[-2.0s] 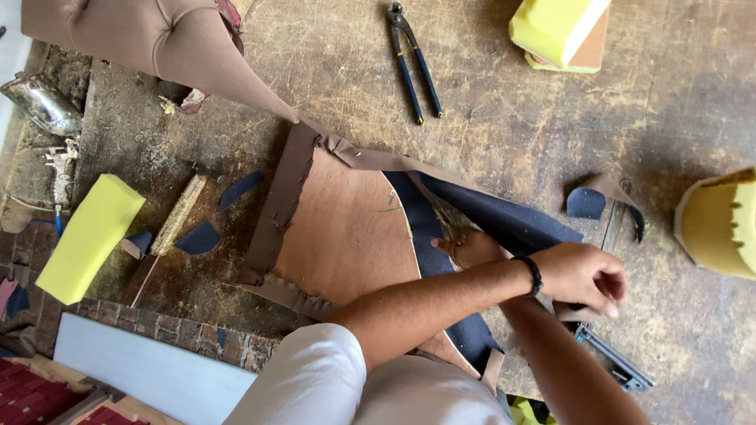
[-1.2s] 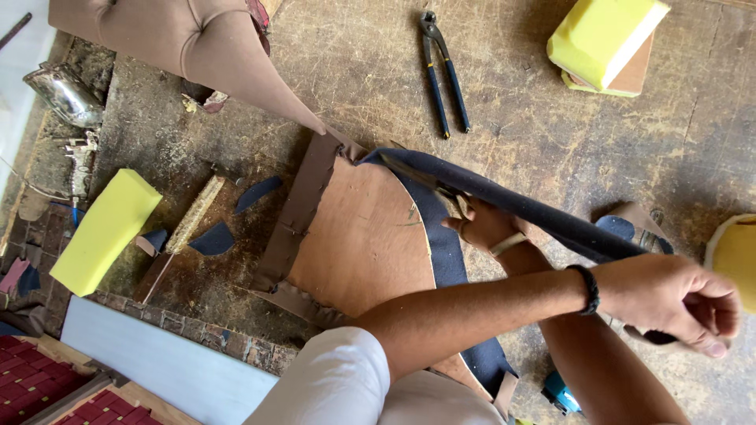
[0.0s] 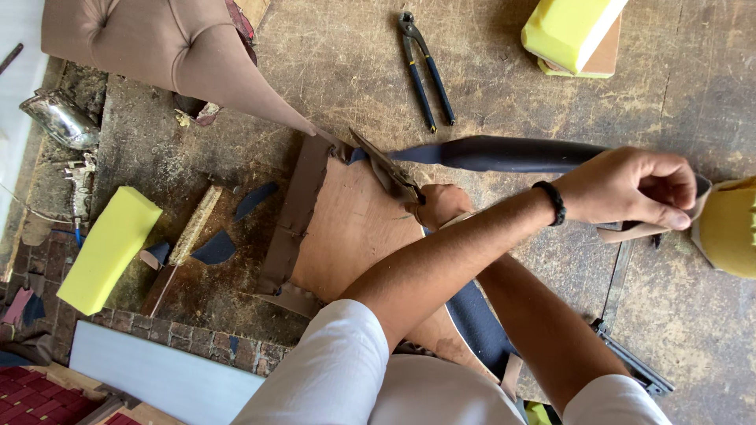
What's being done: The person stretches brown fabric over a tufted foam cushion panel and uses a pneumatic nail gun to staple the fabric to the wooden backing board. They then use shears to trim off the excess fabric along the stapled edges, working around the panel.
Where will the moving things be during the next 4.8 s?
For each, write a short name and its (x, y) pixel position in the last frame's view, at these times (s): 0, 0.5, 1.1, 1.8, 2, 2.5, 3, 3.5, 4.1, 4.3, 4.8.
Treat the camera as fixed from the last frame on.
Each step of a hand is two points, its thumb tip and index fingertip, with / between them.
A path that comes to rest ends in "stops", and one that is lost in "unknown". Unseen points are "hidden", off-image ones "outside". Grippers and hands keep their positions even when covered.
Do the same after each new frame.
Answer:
fabric-covered wooden panel: (358, 240) (358, 240) (355, 257) (334, 267) (342, 271) (332, 259) (336, 260) (326, 264) (327, 266) (327, 266) (325, 255)
large metal shears: (393, 172) (538, 208) (552, 254) (559, 279) (563, 272) (502, 395) (463, 371) (484, 393) (516, 350) (547, 312) (558, 312)
long brown and navy fabric strip: (526, 155) (519, 156) (521, 191) stops
small brown fabric scrap: hidden hidden hidden hidden hidden hidden hidden hidden (492, 331) (484, 249) (484, 249)
left hand: (681, 225)/(681, 208) (449, 142)/(427, 113) (432, 243)/(428, 242) (506, 304)/(481, 294) (515, 304)/(505, 296) (502, 301)/(496, 304) (505, 303)/(491, 301) (481, 325)/(469, 316) (478, 291)/(479, 288) (480, 293)/(485, 259) (473, 327)/(479, 318)
right hand: (400, 207)/(422, 203) (516, 220)/(524, 237) (526, 289)/(544, 275) (540, 314)/(561, 299) (531, 297)/(544, 291) (479, 411)/(455, 417) (452, 378)/(427, 384) (488, 413)/outside (497, 361)/(497, 382) (517, 314)/(516, 319) (496, 352)/(480, 350)

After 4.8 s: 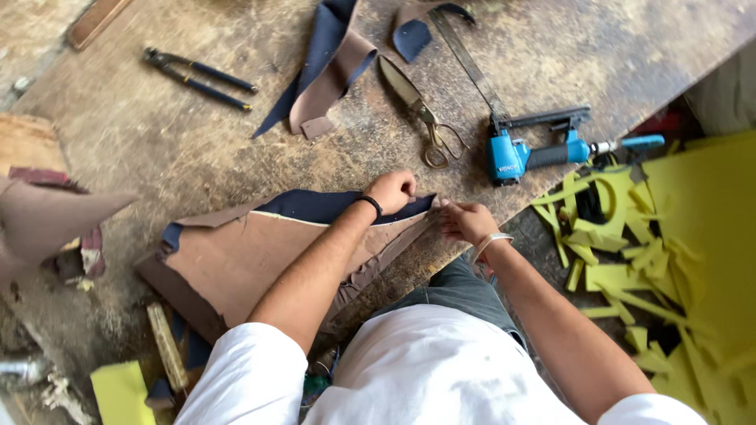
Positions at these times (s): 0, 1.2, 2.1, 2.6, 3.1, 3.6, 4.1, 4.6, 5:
fabric-covered wooden panel: (257, 257) (266, 269) (264, 274) (269, 276) (261, 283) (262, 274) (256, 272) stops
blue pneumatic staple gun: (535, 148) (535, 148) (535, 148) (535, 148) (535, 148) (536, 151) (479, 254) (476, 250) (468, 249)
left hand: (417, 199)/(416, 190) (425, 206)/(431, 202) (434, 206)/(432, 205) (430, 214)/(435, 215) (435, 237)/(436, 238) (433, 237)/(438, 233) (439, 245)/(441, 244) stops
right hand: (439, 196)/(435, 209) (435, 210)/(431, 208) (437, 210)/(432, 212) (440, 230)/(438, 212) (448, 225)/(446, 208) (519, 186)/(532, 122) (478, 278)/(486, 276) (473, 273)/(482, 274) (469, 275)/(480, 277)

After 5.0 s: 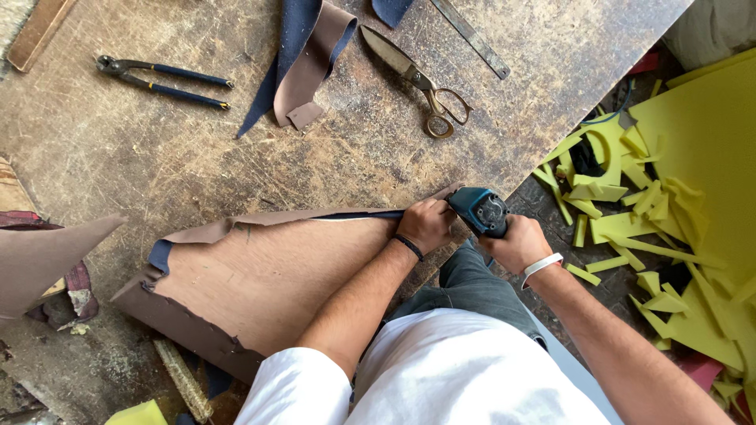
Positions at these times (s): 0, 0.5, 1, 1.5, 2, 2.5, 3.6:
large metal shears: (421, 81) (421, 81) (421, 81) (440, 92) (511, 141) (498, 140) (449, 163)
blue pneumatic staple gun: (481, 214) (525, 118) (512, 50) stops
left hand: (448, 223)/(451, 217) (448, 200)/(446, 194) (427, 179)/(422, 182) (416, 181)/(416, 175) (410, 167)/(411, 171) (419, 163)/(415, 169) (399, 150)/(396, 149)
right hand: (484, 241)/(496, 242) (517, 149)/(532, 105) (443, 97)/(426, 81) (432, 126)/(436, 106) (528, 141)/(529, 120) (520, 129)/(512, 114) (460, 166)/(466, 144)

